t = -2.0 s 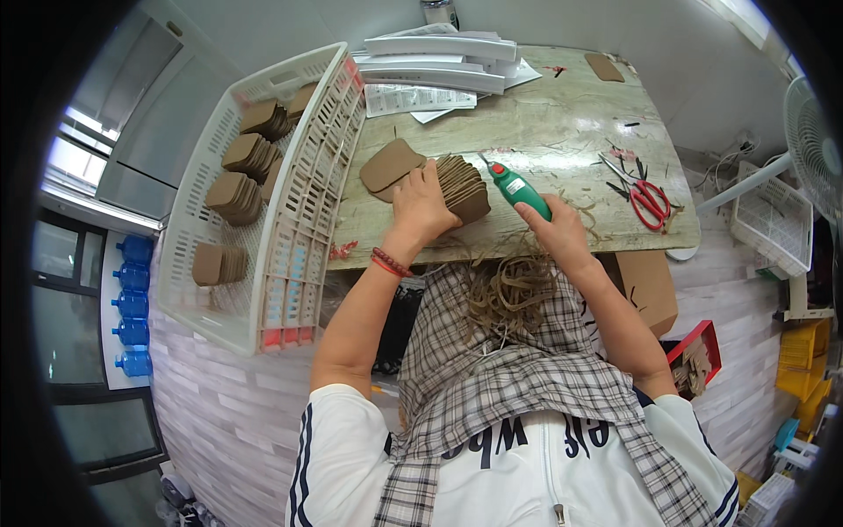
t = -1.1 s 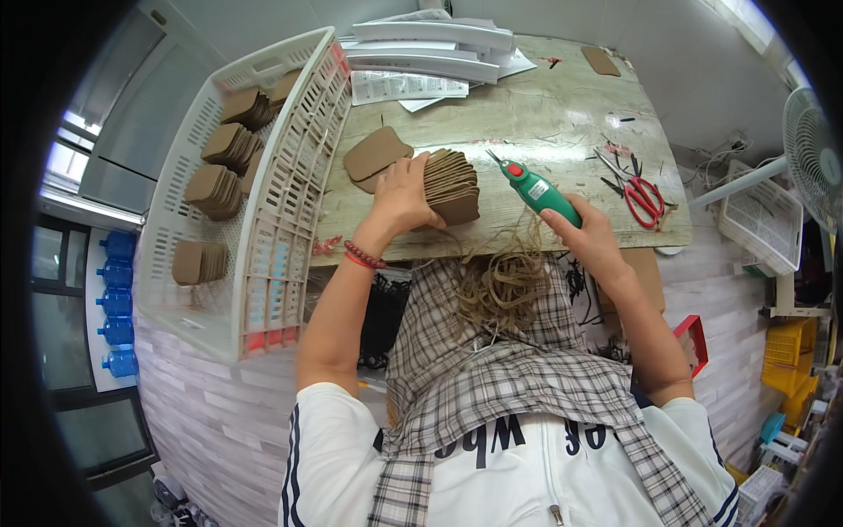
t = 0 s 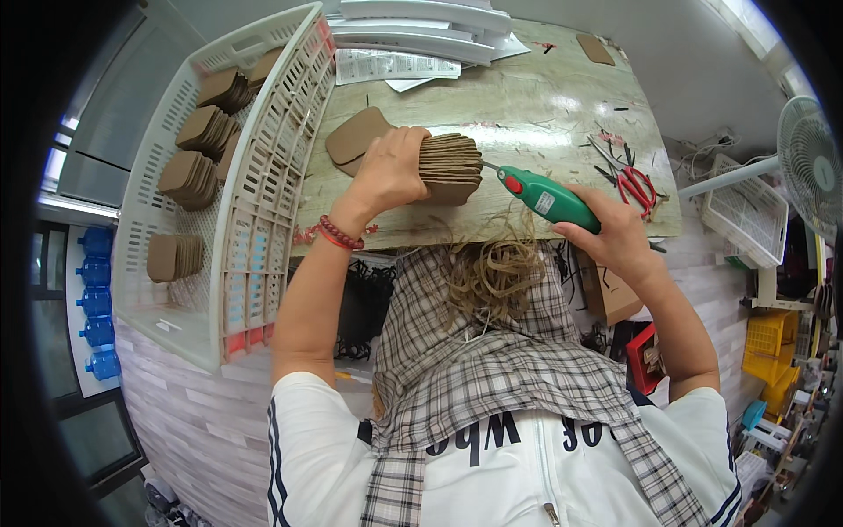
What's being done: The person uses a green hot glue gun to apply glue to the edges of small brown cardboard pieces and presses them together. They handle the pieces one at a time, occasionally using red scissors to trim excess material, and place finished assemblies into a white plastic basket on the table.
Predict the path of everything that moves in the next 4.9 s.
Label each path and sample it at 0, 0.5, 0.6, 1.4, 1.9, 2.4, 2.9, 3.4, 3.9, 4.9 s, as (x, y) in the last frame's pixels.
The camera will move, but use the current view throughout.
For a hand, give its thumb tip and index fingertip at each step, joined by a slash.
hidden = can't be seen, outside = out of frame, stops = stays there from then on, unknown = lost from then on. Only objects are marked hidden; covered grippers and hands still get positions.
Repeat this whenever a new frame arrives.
green electric cutting tool: (551, 200) (557, 228) (556, 231) (541, 239) (579, 221) (595, 216) (603, 212) (599, 208) (600, 198) (608, 206)
stack of trimmed brown pieces: (445, 167) (446, 182) (448, 184) (465, 200) (401, 174) (160, 133) (244, 85) (242, 102) (255, 103) (249, 110)
left hand: (426, 184)/(427, 136) (425, 184)/(435, 137) (426, 186)/(436, 138) (441, 214)/(459, 149) (396, 184)/(396, 154) (146, 120)/(161, 116) (237, 71)/(245, 93) (238, 96)/(252, 104) (257, 98)/(271, 107) (341, 68)/(327, 56)
right hand: (561, 229)/(569, 188) (571, 260)/(579, 213) (572, 262)/(580, 218) (557, 271)/(564, 221) (588, 254)/(595, 222) (602, 246)/(605, 228) (608, 240)/(614, 226) (604, 231)/(612, 216) (605, 220)/(614, 205) (611, 229)/(620, 213)

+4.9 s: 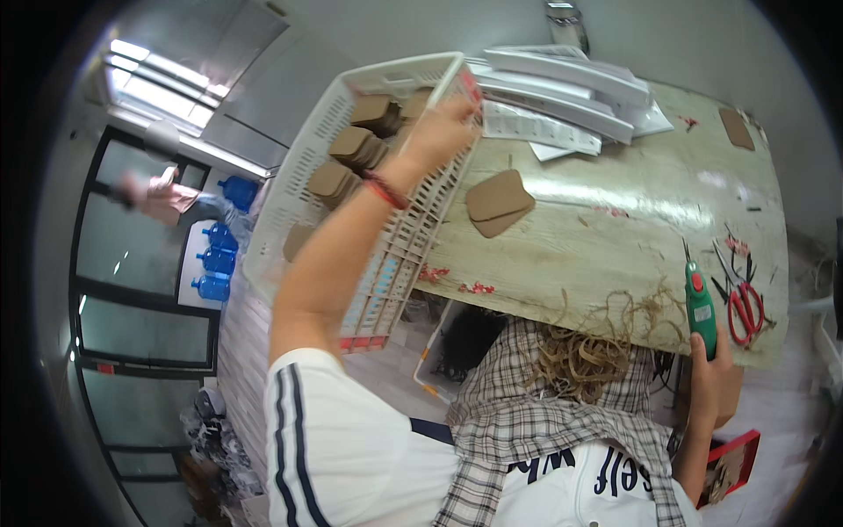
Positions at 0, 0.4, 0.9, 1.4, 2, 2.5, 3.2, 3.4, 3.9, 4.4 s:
green electric cutting tool: (702, 314) (693, 317) (683, 314) (679, 319) (685, 321) (686, 308) (694, 304) (696, 305) stops
pair of flat brown pieces: (499, 202) (509, 194) (508, 197) (507, 208) (390, 105) (407, 138) stops
left hand: (483, 132)/(471, 115) (514, 229)/(493, 165) (510, 220)/(501, 170) (514, 205)/(492, 177) (376, 99)/(369, 79) (400, 144)/(398, 142) (419, 96)/(425, 107) (426, 98)/(430, 107) (429, 93)/(436, 100) (431, 91)/(437, 96)
right hand: (697, 339)/(712, 323) (691, 343)/(704, 325) (683, 338)/(692, 326) (678, 345)/(692, 327) (681, 346)/(690, 332) (686, 333)/(696, 327) (687, 330)/(706, 316) (689, 327)/(705, 316) stops

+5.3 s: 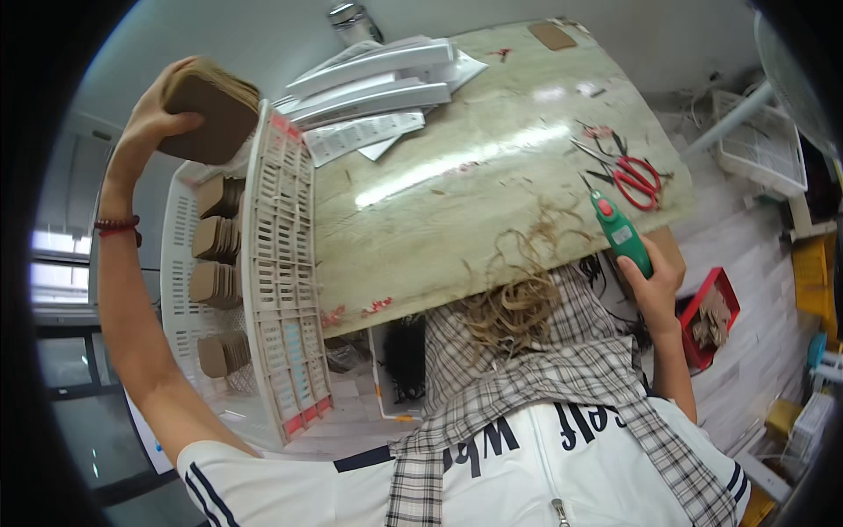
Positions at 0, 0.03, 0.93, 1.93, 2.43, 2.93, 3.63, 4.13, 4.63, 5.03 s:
green electric cutting tool: (622, 235) (622, 241) (629, 275) (614, 284) (613, 282) (604, 283) (610, 276) (624, 273) (617, 310) (600, 307)
stack of untrimmed brown pieces: (208, 113) (230, 113) (534, 196) (540, 253) stops
brown rounded cardboard piece: hidden hidden hidden (494, 179) (464, 179) (489, 194) (526, 218) (537, 239) (524, 267) (528, 294)
left hand: (203, 121)/(213, 70) (217, 123)/(234, 60) (478, 178)/(506, 144) (469, 193)/(456, 173) (464, 198)/(453, 187) (499, 212)/(479, 188) (534, 234)/(518, 208) (540, 256)/(526, 232) (509, 283)/(514, 255) (514, 311)/(519, 280)
right hand: (624, 261)/(636, 236) (624, 265)/(636, 239) (628, 298)/(644, 271) (613, 310)/(623, 283) (611, 306)/(620, 278) (606, 309)/(603, 290) (613, 304)/(608, 288) (630, 301)/(623, 288) (623, 334)/(622, 314) (605, 331)/(603, 313)

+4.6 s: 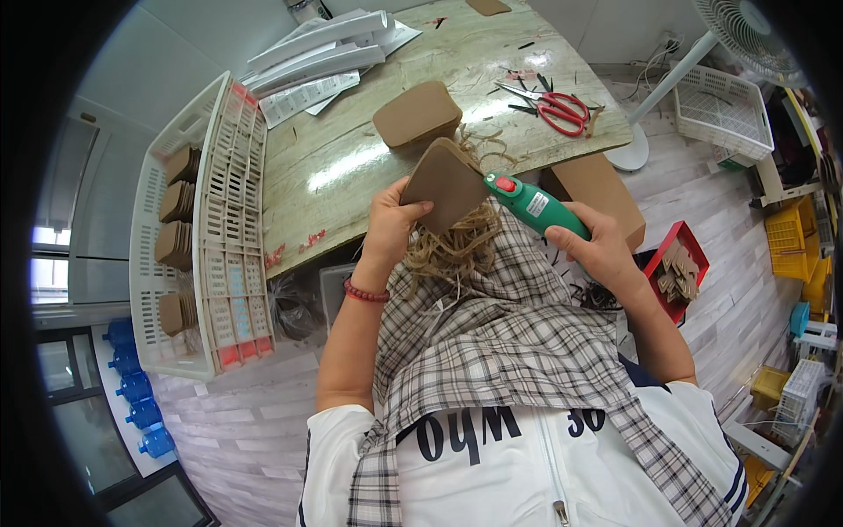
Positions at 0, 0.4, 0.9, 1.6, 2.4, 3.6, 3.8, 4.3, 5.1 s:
green electric cutting tool: (541, 211) (522, 210) (516, 229) (508, 243) (489, 202) (518, 208) (517, 200) (519, 196) (538, 188)
brown rounded cardboard piece: (444, 186) (452, 216) (403, 229) (421, 249) (354, 206) (343, 201) stops
brown rounded cardboard piece: hidden hidden hidden hidden hidden (402, 145) (408, 143) (423, 144) (452, 182)
left hand: (431, 203)/(434, 176) (440, 231)/(444, 203) (396, 215)/(391, 204) (422, 233)/(421, 222) (345, 198)/(341, 186) (404, 151)/(392, 140) (418, 157)/(402, 140) (436, 159)/(416, 141) (460, 201)/(447, 173)
right hand: (550, 231)/(551, 219) (530, 230)/(530, 221) (529, 245)/(528, 242) (517, 259)/(518, 249) (500, 217)/(501, 220) (525, 226)/(525, 223) (523, 219)/(523, 219) (527, 214)/(523, 215) (546, 207)/(543, 209)

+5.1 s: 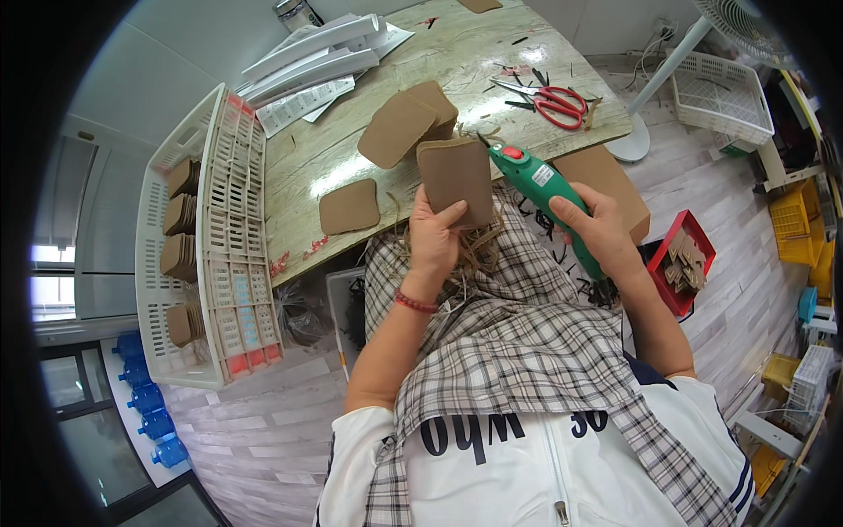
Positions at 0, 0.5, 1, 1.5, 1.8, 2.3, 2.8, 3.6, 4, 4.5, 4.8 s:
green electric cutting tool: (543, 183) (539, 223) (529, 224) (519, 239) (513, 243) (470, 234) (475, 238) (512, 216) (522, 212) (514, 186) (516, 186)
brown rounded cardboard piece: (456, 183) (453, 218) (433, 234) (419, 243) (436, 252) (429, 262) (390, 251) (342, 205) stops
left hand: (465, 202)/(450, 174) (440, 238)/(445, 204) (419, 239)/(415, 219) (405, 228)/(405, 219) (426, 238)/(426, 227) (419, 249)/(420, 236) (375, 236)/(376, 231) (385, 145)/(351, 121) (380, 135)/(368, 128) (396, 139)/(382, 123) (414, 146)/(401, 129)
right hand: (553, 202)/(550, 205) (549, 244)/(548, 226) (541, 239)/(540, 237) (531, 255)/(530, 247) (524, 259)/(524, 247) (484, 248)/(485, 241) (489, 255)/(492, 242) (521, 231)/(525, 232) (528, 227)/(530, 224) (523, 205)/(522, 201) (523, 206)/(522, 201)

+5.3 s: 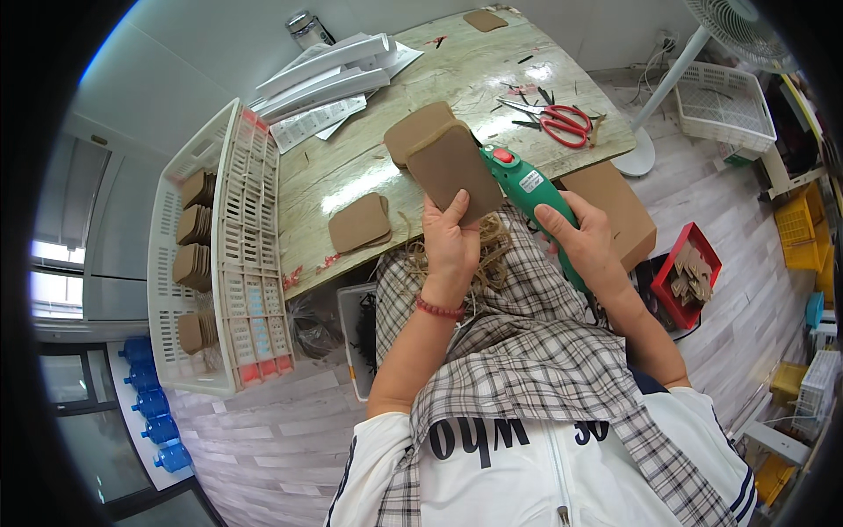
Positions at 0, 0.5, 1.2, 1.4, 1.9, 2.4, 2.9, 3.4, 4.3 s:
green electric cutting tool: (531, 190) (531, 191) (532, 193) (530, 192) (535, 191) (529, 208) (502, 242) (498, 306) (498, 306)
brown rounded cardboard piece: (454, 174) (457, 180) (453, 179) (455, 180) (459, 190) (424, 207) (400, 215) (412, 235) (442, 221)
left hand: (464, 191)/(450, 169) (466, 196)/(454, 177) (462, 195)/(447, 175) (464, 197)/(450, 177) (466, 207)/(455, 187) (429, 224)/(418, 201) (410, 230)/(394, 212) (422, 252)/(409, 233) (445, 238)/(437, 217)

